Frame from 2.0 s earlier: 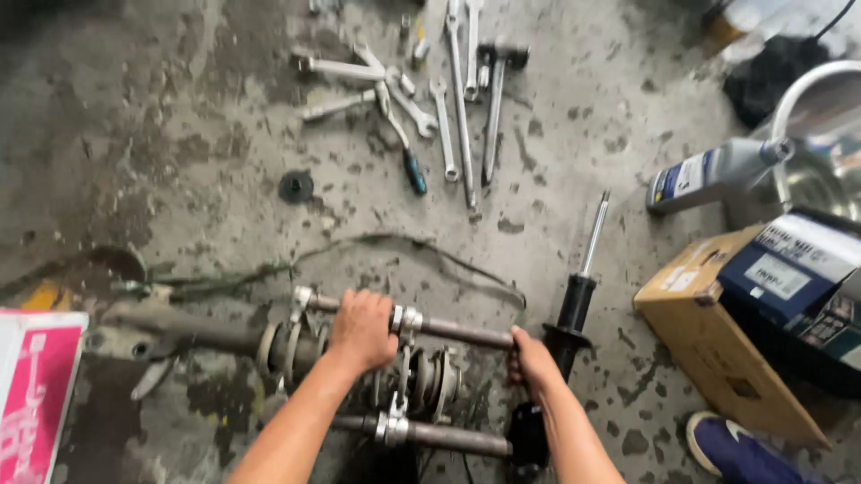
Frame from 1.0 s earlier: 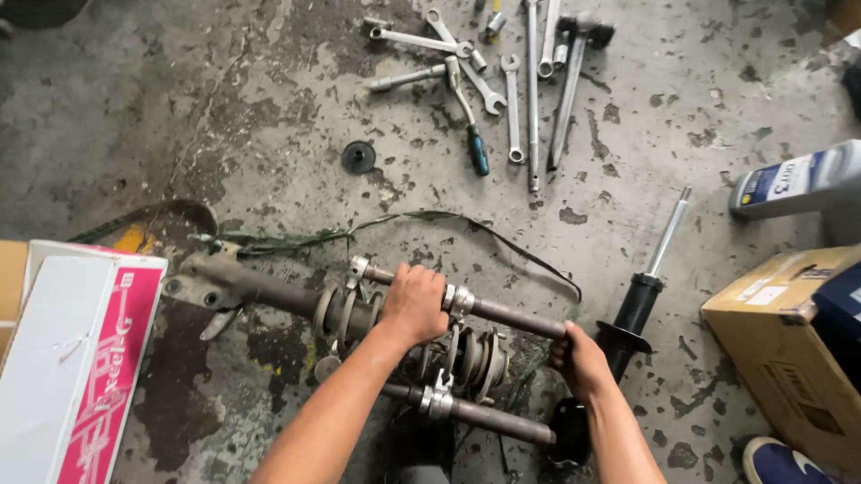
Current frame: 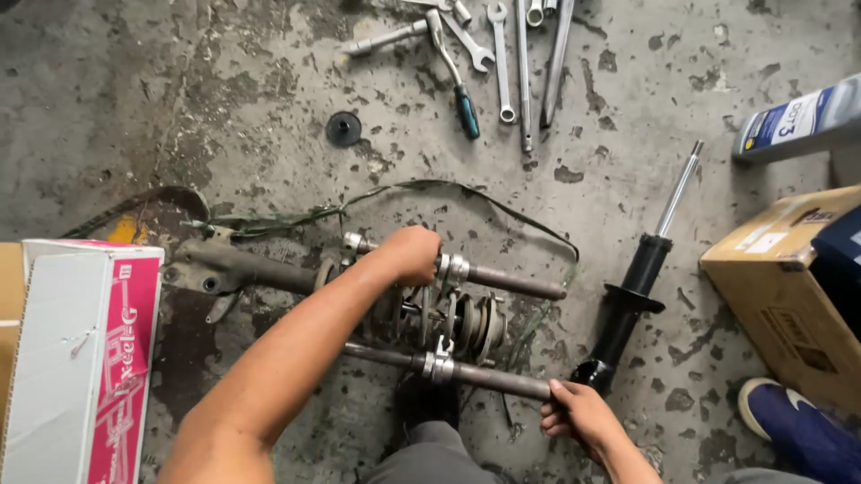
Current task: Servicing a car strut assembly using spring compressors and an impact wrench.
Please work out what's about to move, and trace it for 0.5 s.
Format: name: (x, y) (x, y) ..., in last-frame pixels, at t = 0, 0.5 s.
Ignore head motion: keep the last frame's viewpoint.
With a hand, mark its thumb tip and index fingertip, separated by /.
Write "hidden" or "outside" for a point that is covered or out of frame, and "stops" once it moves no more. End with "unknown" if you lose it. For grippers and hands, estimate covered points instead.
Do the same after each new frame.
strut assembly with spring compressors: (393, 307) (384, 282)
left hand: (422, 271)/(423, 263) (416, 245)/(415, 231)
right hand: (550, 378)/(542, 392) (553, 329)/(554, 360)

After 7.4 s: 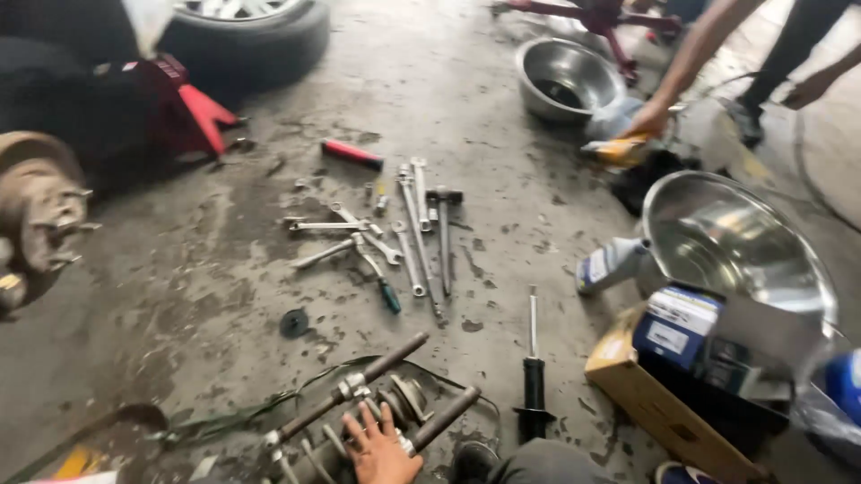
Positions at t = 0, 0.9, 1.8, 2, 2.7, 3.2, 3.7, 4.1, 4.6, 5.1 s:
strut assembly with spring compressors: (343, 441) (345, 476) outside stops
yellow air impact wrench: (619, 149) (543, 219) (532, 207) (529, 214) (480, 333) (462, 337) (462, 337) (474, 351) (456, 396) (423, 425)
chrome socket: (433, 214) (433, 214) (433, 214) (433, 214) (433, 214) (421, 254) (402, 314) (411, 375) (417, 415) (326, 426)
left hand: (424, 460)/(388, 402) (386, 445)/(383, 429) (397, 437)/(389, 424) (397, 430)/(393, 412) (396, 454)/(385, 423) (392, 449)/(388, 433) (416, 372)/(367, 324) (420, 369)/(408, 359) (417, 413)/(411, 404) outside
right hand: (789, 195)/(823, 182) (532, 227)/(549, 207) (516, 220)/(556, 211) (522, 232)/(544, 205) (463, 323)/(478, 317) (420, 239)/(418, 231) (405, 315)/(412, 308) (470, 339)/(477, 321) (471, 403)/(473, 376) (468, 426)/(445, 404)

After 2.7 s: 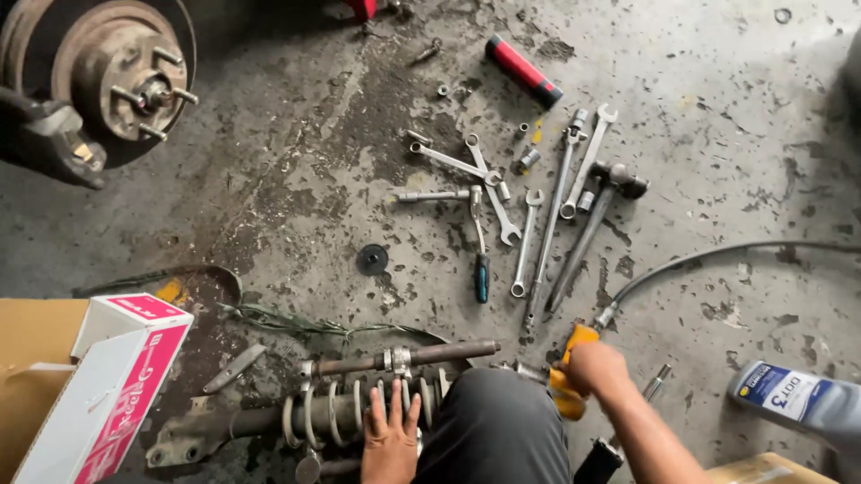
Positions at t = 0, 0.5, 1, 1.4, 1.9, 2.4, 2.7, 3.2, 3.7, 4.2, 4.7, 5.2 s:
yellow air impact wrench: (565, 387) (540, 377) (540, 377) (546, 397) (497, 422) (446, 424) (440, 441) (385, 464) outside (405, 439) (400, 460) outside
chrome socket: (587, 200) (543, 249) (485, 314) (456, 383) (440, 423) (351, 375) (298, 347) (338, 330) (227, 371) (202, 372) (248, 384) (316, 361)
left hand: (407, 430)/(414, 393) (412, 411)/(416, 396) (455, 402)/(434, 311) (467, 388)/(462, 366) (440, 423)/(440, 410) (315, 419)/(320, 406) (319, 353)/(317, 354) (323, 315)/(336, 326) (208, 339)/(237, 351) (159, 347)/(186, 352) (207, 356)/(243, 368) (253, 365)/(277, 372)
right hand: (557, 345)/(581, 347) (568, 213)/(572, 201) (484, 323)/(498, 315) (549, 382)/(572, 366) (507, 444)/(528, 416) (491, 460)/(480, 421) (486, 422)/(475, 400) (407, 460)/(397, 434) outside/(339, 472) (401, 425)/(399, 416) (390, 446)/(388, 441) (380, 458)/(382, 445)

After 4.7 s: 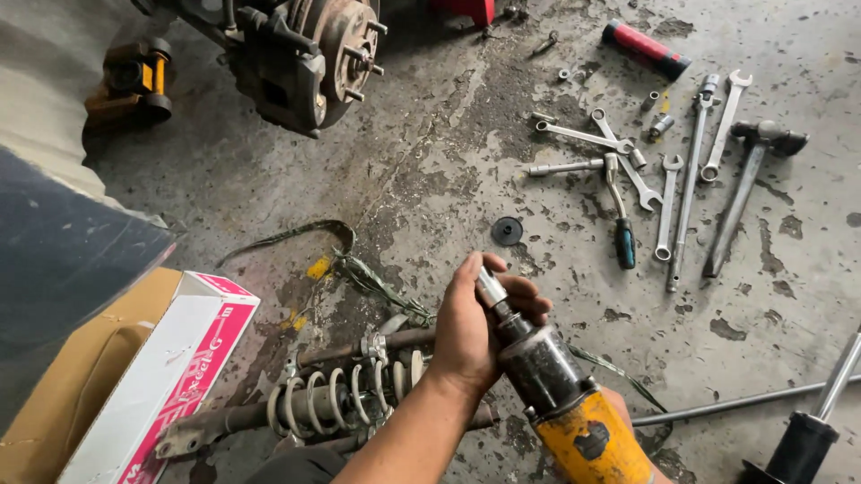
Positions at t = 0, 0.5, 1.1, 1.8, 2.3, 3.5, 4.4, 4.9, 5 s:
strut assembly with spring compressors: (332, 399) (332, 399) (332, 399) (332, 399) (332, 399) (332, 399) (328, 419) (334, 414) (330, 401)
yellow air impact wrench: (572, 419) (567, 418) (544, 378) (544, 309) (560, 374) (566, 315) (544, 324) (596, 336) (600, 339)
chrome socket: (490, 288) (498, 306) (475, 289) (459, 264) (508, 255) (480, 321) (468, 336) (514, 336) (518, 347)
left hand: (465, 255)/(494, 267) (488, 275)/(510, 280) (464, 260)/(479, 272) (473, 256)/(488, 255) (484, 252)/(517, 236) (486, 311)/(493, 312) (449, 351)/(454, 318) (459, 339)/(451, 304) (484, 349)/(471, 311)
right hand: (560, 404)/(555, 401) (551, 416)/(550, 405) (532, 413)/(540, 366) (558, 365)/(579, 320) (536, 379)/(539, 363) (548, 354)/(569, 357) (538, 351)/(553, 348) (576, 368)/(590, 370) (586, 381)/(600, 385)

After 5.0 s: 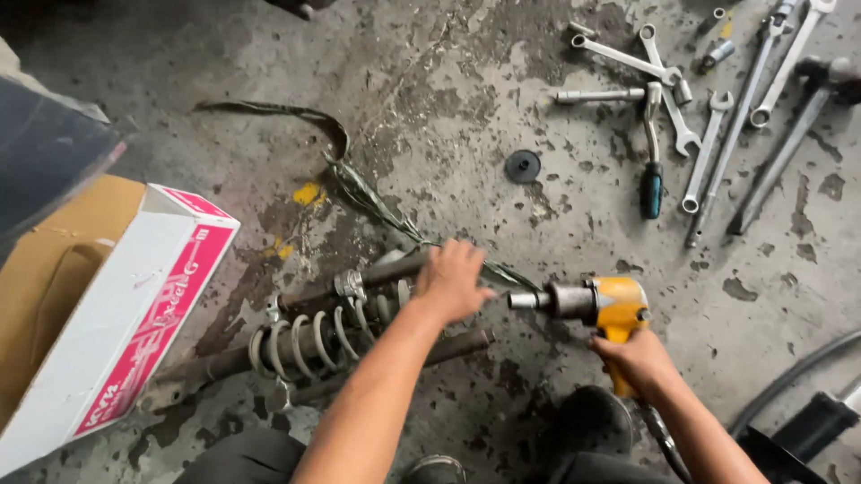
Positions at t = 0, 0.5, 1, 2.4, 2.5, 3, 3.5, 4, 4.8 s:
strut assembly with spring compressors: (320, 342) (326, 339) (325, 342) (315, 340) (319, 349) (321, 359) (309, 359) (314, 356) (362, 333)
yellow air impact wrench: (612, 301) (597, 317) (599, 316) (618, 285) (605, 282) (569, 286) (550, 285) (557, 290) (645, 308)
chrome socket: (522, 301) (502, 327) (504, 330) (524, 279) (513, 275) (480, 288) (463, 290) (469, 293) (561, 290)
left hand: (488, 302)/(477, 261) (504, 353)/(501, 324) (506, 338)/(502, 337) (445, 283)/(432, 258) (445, 288)/(435, 262) (446, 302)/(451, 280) (471, 303)/(465, 278) (469, 306)/(465, 282) (560, 294)/(554, 284)
right hand: (590, 342)/(603, 346) (583, 360)/(597, 356) (584, 357)/(599, 347) (590, 329)/(606, 324) (582, 322)/(597, 321) (550, 320)/(564, 319) (537, 322)/(554, 314) (540, 325)/(559, 321) (620, 354)/(626, 342)

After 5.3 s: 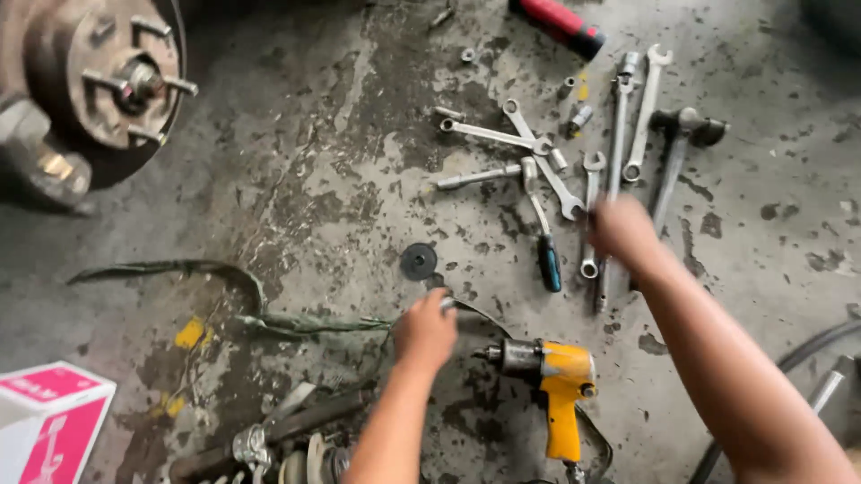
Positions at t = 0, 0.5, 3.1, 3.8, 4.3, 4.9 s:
yellow air impact wrench: (561, 366) (573, 377) outside outside outside (648, 483)
chrome socket: (447, 304) (502, 286) stops
chrome socket: (557, 160) hidden outside outside outside (509, 458)
left hand: (453, 314)/(443, 293) (490, 341)/(488, 326) (567, 483)/outside (498, 443)/(531, 469) (543, 468)/outside (491, 426)/(517, 430)
right hand: (584, 258)/(578, 241) (552, 264)/(556, 255) outside outside unknown

